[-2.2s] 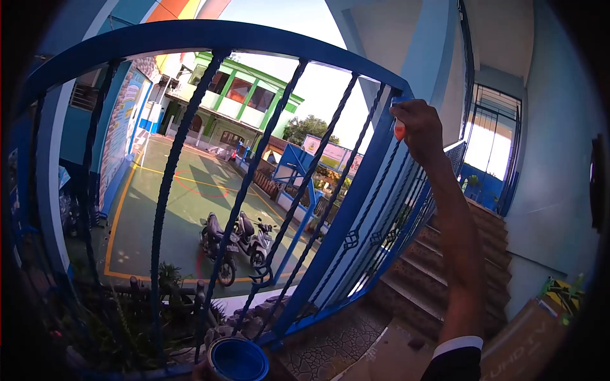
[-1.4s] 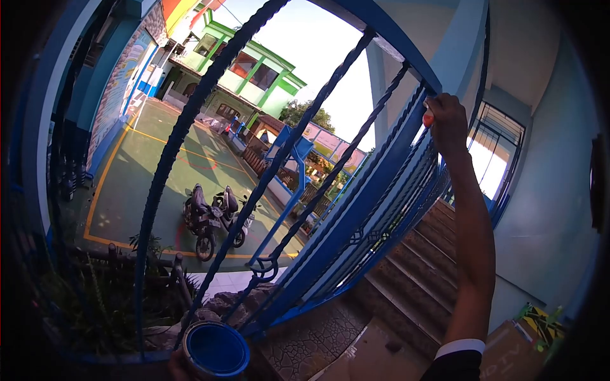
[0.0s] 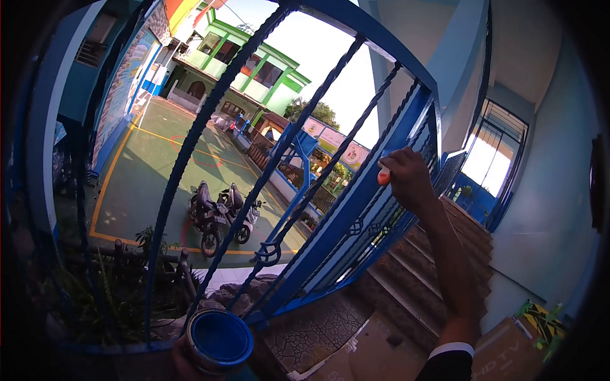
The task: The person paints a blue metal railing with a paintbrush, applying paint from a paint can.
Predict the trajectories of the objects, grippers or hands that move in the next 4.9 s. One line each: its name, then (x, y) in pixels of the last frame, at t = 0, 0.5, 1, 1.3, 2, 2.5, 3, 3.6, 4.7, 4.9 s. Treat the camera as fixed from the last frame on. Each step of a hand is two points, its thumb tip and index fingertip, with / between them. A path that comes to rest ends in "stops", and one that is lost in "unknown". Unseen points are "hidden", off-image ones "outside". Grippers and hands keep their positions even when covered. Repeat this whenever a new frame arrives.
paintbrush with orange-tipped handle: (385, 171) (432, 98) (412, 143) (423, 114) (396, 164) (358, 216) (360, 218) (362, 207) (359, 205) (334, 237)
left hand: (180, 334)/(213, 326) (181, 341)/(211, 331) (183, 344)/(214, 336) (181, 341)/(210, 334) (179, 344)/(209, 335) (177, 343)/(212, 331) (179, 342)/(211, 331) (174, 340)/(207, 329) (170, 345)/(199, 330) (170, 344)/(199, 331)
right hand: (391, 171)/(384, 162) (431, 100)/(429, 93) (402, 152)/(401, 150) (427, 112)/(422, 105) (385, 169)/(388, 174) (357, 222)/(357, 215) (358, 220)/(359, 215) (354, 212)/(357, 206) (356, 209)/(357, 197) (341, 236)/(336, 226)

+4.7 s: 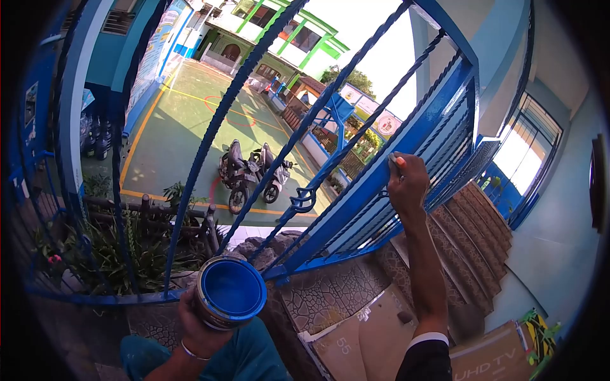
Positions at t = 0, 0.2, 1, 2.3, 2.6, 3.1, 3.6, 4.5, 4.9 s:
open can of blue paint: (231, 293) (230, 292) (234, 295) (240, 302) (242, 303) (236, 288) (225, 286) (222, 277) (221, 277)
paintbrush with orange-tipped handle: (396, 161) (368, 191) (332, 237) (289, 271) (302, 266) (362, 264) (330, 224) (360, 192) (313, 246)
left hand: (188, 288)/(221, 275) (189, 287)/(221, 275) (192, 289)/(223, 278) (201, 291)/(227, 284) (202, 291)/(227, 285) (194, 281)/(226, 271) (180, 278)/(211, 268) (178, 271)/(204, 263) (177, 272)/(200, 263)
right hand: (393, 165)/(396, 152) (376, 190)/(372, 179) (335, 235)/(333, 228) (271, 285)/(272, 266) (290, 274)/(294, 262) (367, 264)/(367, 257) (329, 231)/(332, 219) (356, 193)/(357, 181) (313, 247)/(310, 239)

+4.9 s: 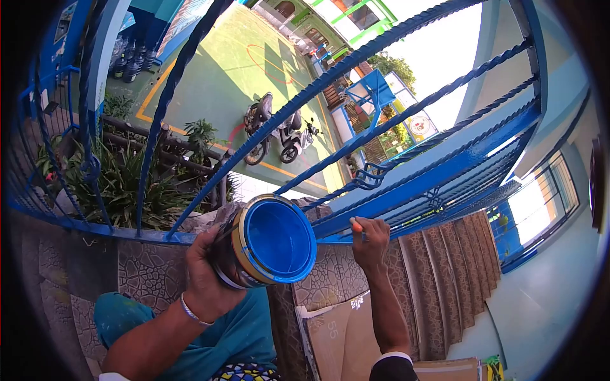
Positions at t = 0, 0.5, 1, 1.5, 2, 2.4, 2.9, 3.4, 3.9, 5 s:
open can of blue paint: (267, 242) (270, 242) (265, 239) (259, 236) (259, 234) (259, 234) (258, 234) (259, 234) (259, 233) (250, 234)
paintbrush with orange-tipped handle: (356, 226) (346, 226) (350, 233) hidden hidden hidden hidden hidden hidden (315, 241)
right hand: (356, 227)/(357, 218) (355, 224)/(356, 218) (339, 229)/(348, 226) (310, 234)/(316, 230) (305, 236)/(311, 234) (300, 237)/(306, 236) (302, 237)/(307, 234) (300, 243)/(303, 239) (298, 245)/(301, 242) (308, 237)/(314, 238)

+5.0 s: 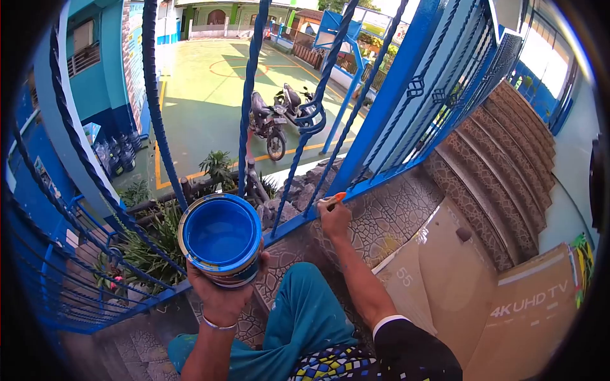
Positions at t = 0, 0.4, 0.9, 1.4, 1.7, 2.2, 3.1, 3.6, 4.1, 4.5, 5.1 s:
open can of blue paint: (221, 239) (227, 240) (227, 238) (235, 237) (237, 237) (237, 238) (247, 239) (248, 241) (250, 241) (246, 239) (238, 234)
paintbrush with orange-tipped handle: (331, 202) (337, 201) (327, 214) (324, 199) (327, 198) (325, 196) (311, 182) (249, 200) (302, 166) (312, 231) (324, 195)
left hand: (190, 247)/(236, 226) (200, 248)/(246, 228) (196, 246)/(239, 225) (198, 245)/(232, 223) (192, 248)/(223, 226) (191, 248)/(210, 229) (202, 244)/(236, 220) (206, 244)/(237, 223) (208, 243)/(235, 223) (205, 242)/(232, 221) (200, 243)/(216, 224)
right hand: (321, 203)/(328, 200) (329, 203)/(334, 198) (324, 215)/(321, 210) (322, 201)/(323, 197) (325, 197)/(324, 192) (325, 206)/(319, 201) (288, 197)/(302, 161) (236, 221)/(244, 197) (286, 169)/(298, 154) (308, 258)/(302, 231) (319, 197)/(320, 191)

